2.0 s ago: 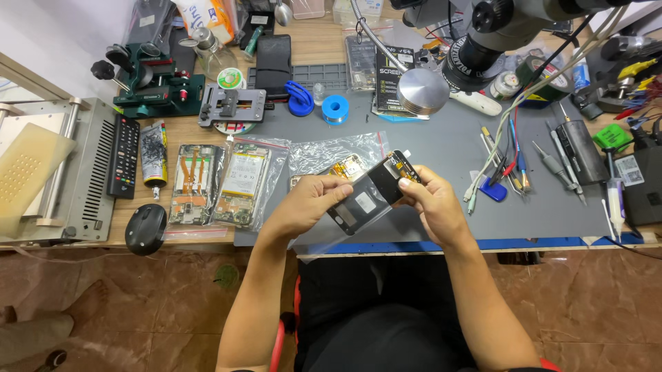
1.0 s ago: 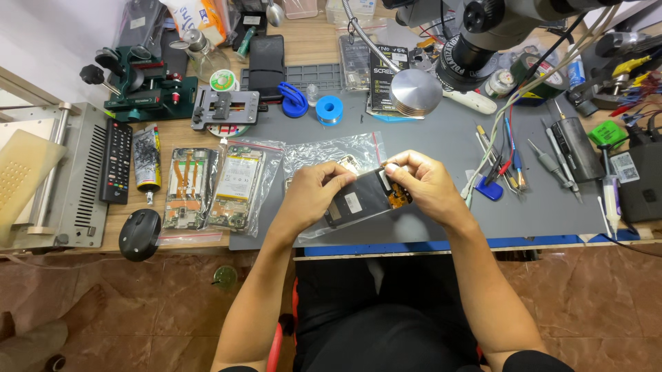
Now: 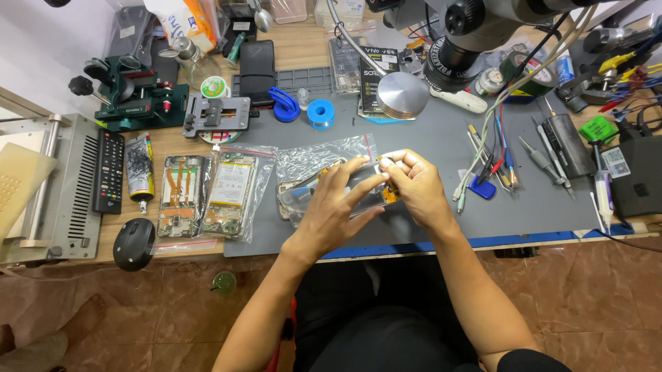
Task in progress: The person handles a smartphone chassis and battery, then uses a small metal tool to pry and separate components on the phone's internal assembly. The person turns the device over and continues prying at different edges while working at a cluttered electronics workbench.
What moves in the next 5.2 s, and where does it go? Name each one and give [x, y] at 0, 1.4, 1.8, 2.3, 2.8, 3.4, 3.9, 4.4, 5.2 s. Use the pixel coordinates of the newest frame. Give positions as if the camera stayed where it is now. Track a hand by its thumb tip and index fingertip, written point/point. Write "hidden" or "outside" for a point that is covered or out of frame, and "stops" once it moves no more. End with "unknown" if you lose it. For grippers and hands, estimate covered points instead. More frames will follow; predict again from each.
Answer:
black phone screen with orange flex cable: [370, 193] [375, 192] [382, 191] [387, 191] [382, 188] [355, 206] [345, 167] [359, 76] [390, 166]
clear plastic screen sleeve: [326, 196] [314, 201] [314, 200] [320, 199] [384, 188] [355, 203] [338, 160] [358, 74] [386, 162]
left hand: [383, 214]/[386, 181] [371, 182]/[360, 175] [373, 171]/[368, 176] [382, 173]/[377, 177] [362, 168]/[364, 177] [349, 191]/[352, 193] [285, 161]/[278, 142] [304, 173]/[309, 161] [331, 127]/[328, 117]
right hand: [386, 167]/[382, 166] [385, 176]/[380, 170] [384, 175]/[379, 166] [384, 177]/[380, 166] [380, 214]/[389, 166] [389, 180]/[378, 185] [358, 175]/[355, 179] [376, 77]/[375, 83] [410, 169]/[404, 168]

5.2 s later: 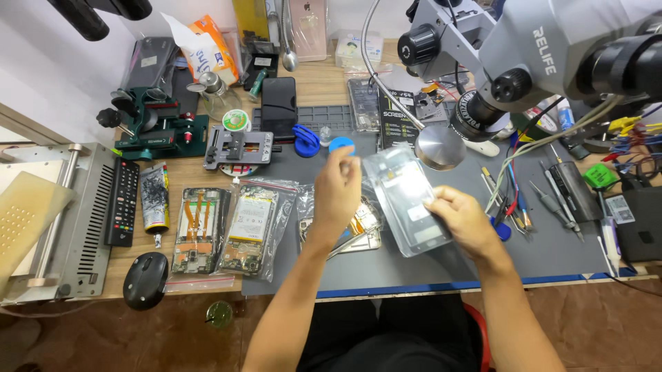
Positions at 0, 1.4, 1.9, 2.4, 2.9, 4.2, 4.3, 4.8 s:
black phone screen with orange flex cable: [409, 205] [405, 252] [429, 204] [380, 235] hidden hidden hidden hidden
clear plastic screen sleeve: [405, 200] [400, 248] [444, 189] [384, 222] [371, 239] hidden hidden hidden
black screen packaging box: [396, 118] [351, 240] [364, 303] [357, 293] [354, 277] [363, 68] [365, 57] [365, 57]
left hand: [356, 166]/[351, 155] [321, 220]/[368, 201] [342, 302]/[400, 277] [339, 275]/[393, 256] [334, 250]/[377, 241] [305, 212]/[309, 204] stops
right hand: [429, 208]/[423, 207] [424, 253]/[418, 250] [425, 240]/[439, 208] [405, 260]/[401, 229] [375, 269]/[367, 234] [373, 60]/[377, 67] [381, 57]/[389, 59] [386, 141]/[390, 119]

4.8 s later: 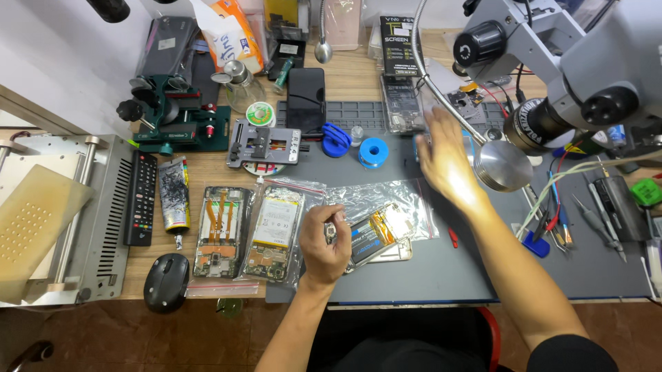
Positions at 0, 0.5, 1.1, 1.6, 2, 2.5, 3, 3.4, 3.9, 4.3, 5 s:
small red plastic tool: [453, 237] [456, 234] [463, 218] [462, 217] [439, 201] [453, 201] stops
zip bag with white phone back cover: [281, 230] [281, 230] [281, 230] [285, 221] [285, 213] [338, 215] [338, 213] [338, 215] [342, 217] [342, 216] [337, 216]
phone chassis with white battery: [272, 232] [272, 232] [272, 232] [280, 221] [283, 213] [341, 215] stops
left hand: [337, 219]/[342, 210] [328, 219]/[328, 206] [239, 237]/[233, 226] [302, 237]/[265, 210] [302, 239]/[264, 203] [349, 244]/[325, 203] [350, 241]/[323, 198] [349, 243]/[328, 203] [351, 245]/[339, 214] stops
right hand: [421, 145]/[427, 121] [454, 243]/[453, 232] [471, 226]/[467, 218] [470, 225]/[466, 217] [447, 209]/[443, 204] [371, 200]/[372, 199] [372, 200]/[375, 201] [369, 198]/[369, 203] [369, 187]/[374, 198] [379, 189]/[382, 178] [377, 208]/[373, 210]

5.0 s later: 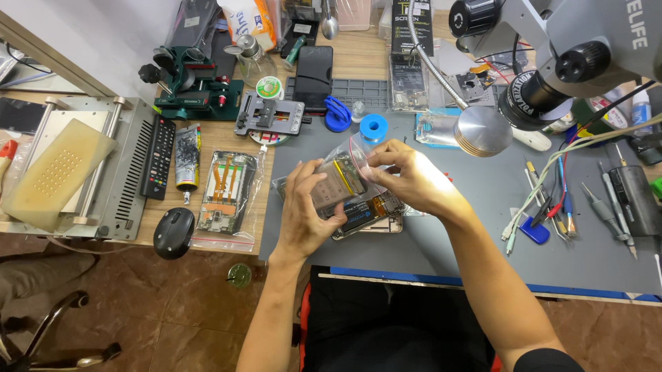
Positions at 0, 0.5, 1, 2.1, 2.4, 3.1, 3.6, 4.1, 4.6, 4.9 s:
zip bag with white phone back cover: [329, 183] [328, 186] [321, 184] [302, 177] stops
phone chassis with white battery: [333, 183] [344, 176] [379, 155] [405, 179] [424, 194] [439, 201] [452, 206] [502, 235] [554, 240] [560, 231]
left hand: [342, 208]/[326, 182] [337, 210]/[315, 164] [334, 209]/[305, 161] [416, 180]/[410, 156] [436, 202]/[434, 178] [449, 207]/[447, 191] [457, 214]/[461, 198] [498, 225]/[506, 206] [549, 247]/[553, 213] [556, 236]/[556, 207]
right hand: [366, 176]/[363, 179] [376, 157]/[373, 177] [426, 146]/[416, 154] [440, 226]/[426, 225] [456, 196]/[457, 177] [462, 196]/[463, 192] [475, 199]/[481, 199] [524, 229]/[529, 225] [581, 233]/[583, 223] [624, 253]/[622, 245]

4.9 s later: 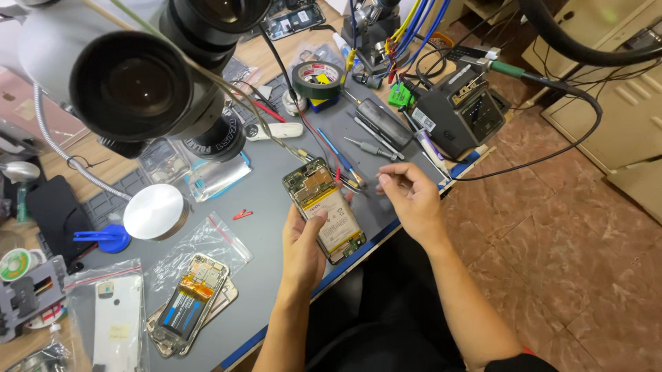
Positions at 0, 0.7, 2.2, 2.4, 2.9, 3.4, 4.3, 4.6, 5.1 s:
phone chassis with white battery: [325, 211] [331, 196] [356, 133] [355, 129] [350, 125] [340, 112] [340, 131] stops
small metal pry tool: hidden hidden [380, 86] [378, 82] [371, 87] [366, 91] [362, 100] stops
left hand: [327, 216]/[319, 188] [333, 206]/[335, 174] [361, 135]/[352, 108] [359, 131]/[350, 105] [355, 124]/[342, 105] [362, 115]/[350, 105] [358, 121]/[348, 108] stops
right hand: [387, 183]/[385, 175] [381, 87]/[384, 84] [382, 97]/[376, 88] [382, 96]/[378, 82] [379, 95]/[376, 92] [377, 100]/[373, 95] [372, 106]/[368, 104] stops

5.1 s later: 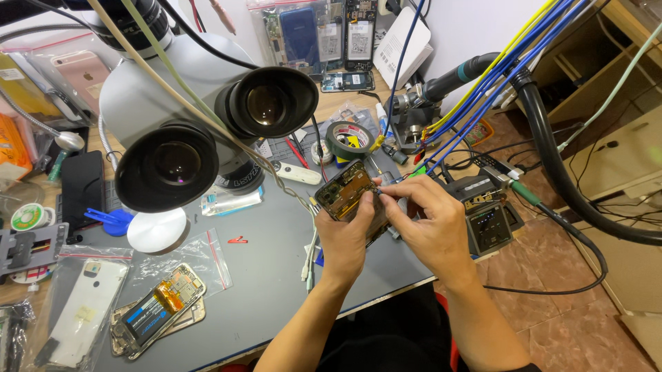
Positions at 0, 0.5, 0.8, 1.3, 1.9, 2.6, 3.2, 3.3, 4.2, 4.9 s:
phone chassis with white battery: [353, 203] [353, 202] [352, 202] [352, 202] [352, 200] [351, 202] [352, 203] [352, 203] [351, 195] [354, 189]
small metal pry tool: [376, 190] [377, 189] [375, 188] [374, 188] [376, 188] [381, 179] [373, 184] [372, 184] [375, 180] [377, 174]
right hand: [386, 199]/[382, 196] [385, 198]/[383, 195] [384, 198]/[379, 195] [384, 199]/[379, 195] [383, 198]/[380, 195] [384, 192]/[392, 182] [369, 194]/[373, 189] [371, 192]/[376, 188] [381, 194]/[377, 189] [387, 190]/[378, 187]

